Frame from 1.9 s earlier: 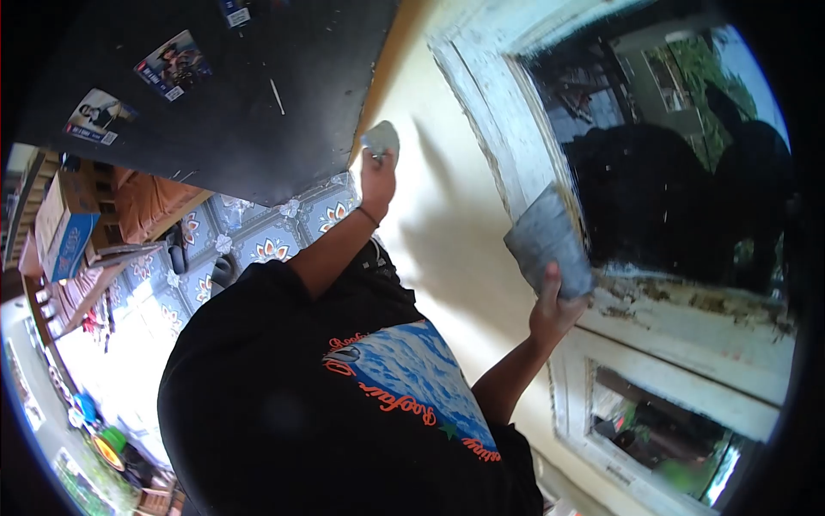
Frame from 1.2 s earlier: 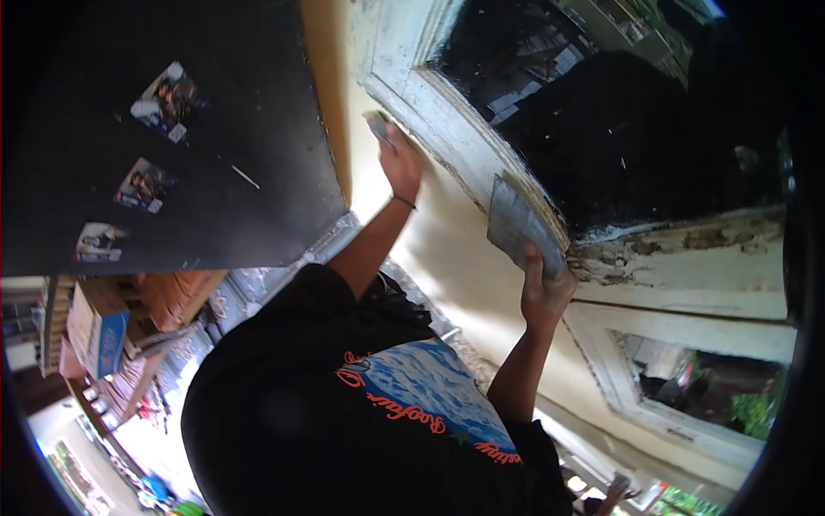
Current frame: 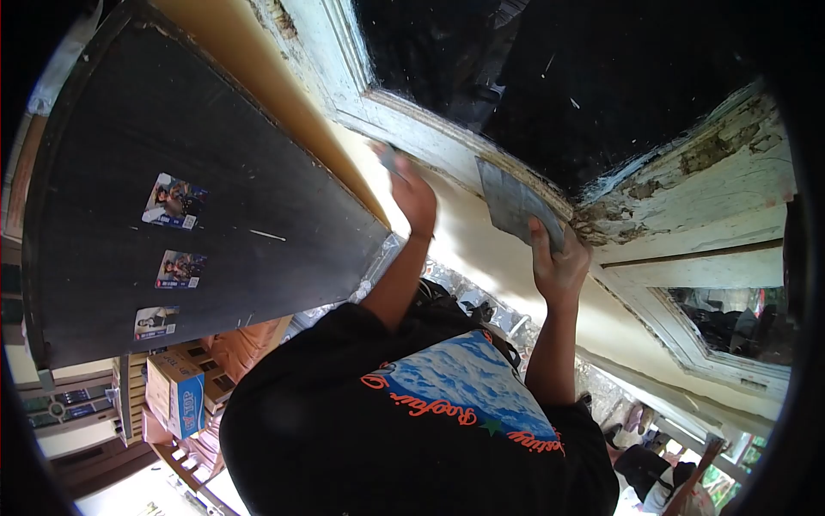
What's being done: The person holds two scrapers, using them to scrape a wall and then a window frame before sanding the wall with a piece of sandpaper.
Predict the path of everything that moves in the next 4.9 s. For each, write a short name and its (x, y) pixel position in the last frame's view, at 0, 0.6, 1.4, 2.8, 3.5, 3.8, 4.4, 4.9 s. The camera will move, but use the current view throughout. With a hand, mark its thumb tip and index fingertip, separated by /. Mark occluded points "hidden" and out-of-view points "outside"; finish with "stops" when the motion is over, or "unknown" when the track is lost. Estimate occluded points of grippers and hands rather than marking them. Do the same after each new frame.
small gray sandpaper piece: (389, 159) (358, 146) (303, 108) (280, 66) (285, 103) (295, 111) (271, 61) (284, 95)
left hand: (397, 157)/(378, 148) (368, 146)/(379, 157) (308, 104)/(329, 112) (286, 62)/(295, 67) (280, 96)/(308, 97) (297, 104)/(323, 115) (281, 55)/(291, 63) (295, 89)/(312, 96)

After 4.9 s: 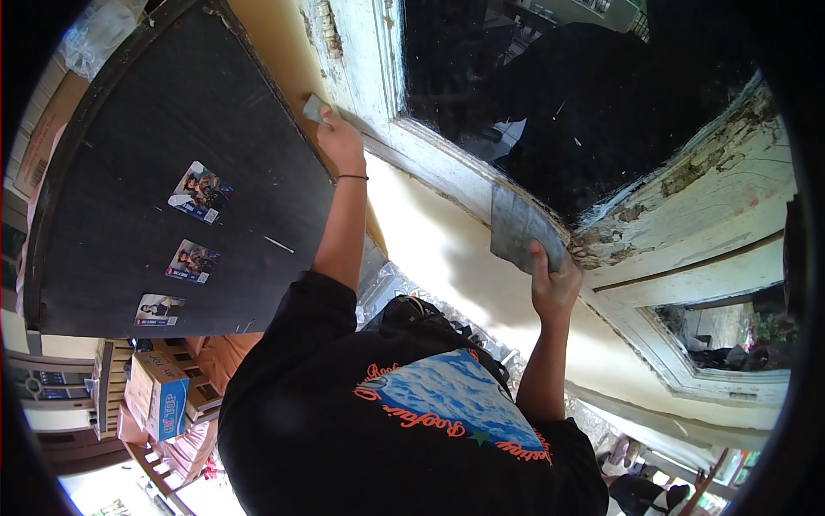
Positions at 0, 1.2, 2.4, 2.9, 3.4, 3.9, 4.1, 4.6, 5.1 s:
small gray sandpaper piece: (316, 111) (346, 158) (379, 177) (393, 184) (411, 195) (431, 216) (400, 198) (398, 191) (373, 177)
large gray sandpaper sheet: (526, 230) (525, 230) (523, 232) (523, 232) (522, 232) (523, 232) (523, 232) (514, 243) (539, 249)
left hand: (328, 107)/(340, 116) (355, 153)/(362, 162) (390, 178)/(377, 174) (403, 184)/(387, 174) (423, 200)/(403, 181) (436, 219)/(422, 199) (418, 209)/(404, 193) (412, 203)/(406, 200) (391, 189)/(380, 183)
right hand: (537, 244)/(544, 246) (535, 246)/(544, 247) (534, 247)/(543, 244) (534, 248)/(542, 251) (534, 248)/(542, 252) (534, 246)/(541, 250) (534, 248)/(542, 252) (527, 255)/(529, 256) (554, 260)/(553, 260)

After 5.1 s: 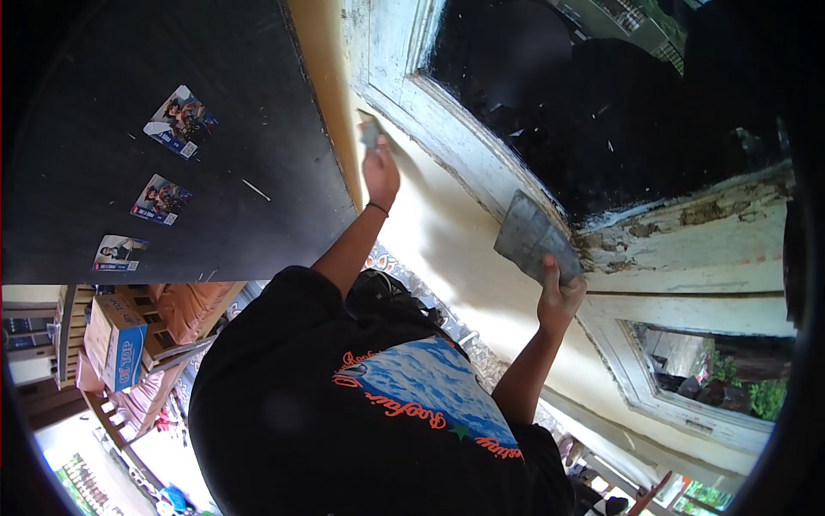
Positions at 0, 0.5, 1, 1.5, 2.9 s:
small gray sandpaper piece: (371, 133) (352, 127) (351, 125) (347, 120) (473, 229)
large gray sandpaper sheet: (536, 241) (533, 241) (531, 240) (528, 240) (576, 313)
left hand: (388, 149)/(376, 141) (363, 134)/(374, 150) (366, 135)/(370, 148) (371, 135)/(364, 136) (489, 239)/(472, 215)
right hand: (551, 256)/(547, 255) (549, 255)/(545, 257) (547, 253)/(544, 253) (548, 253)/(543, 255) (609, 331)/(602, 314)

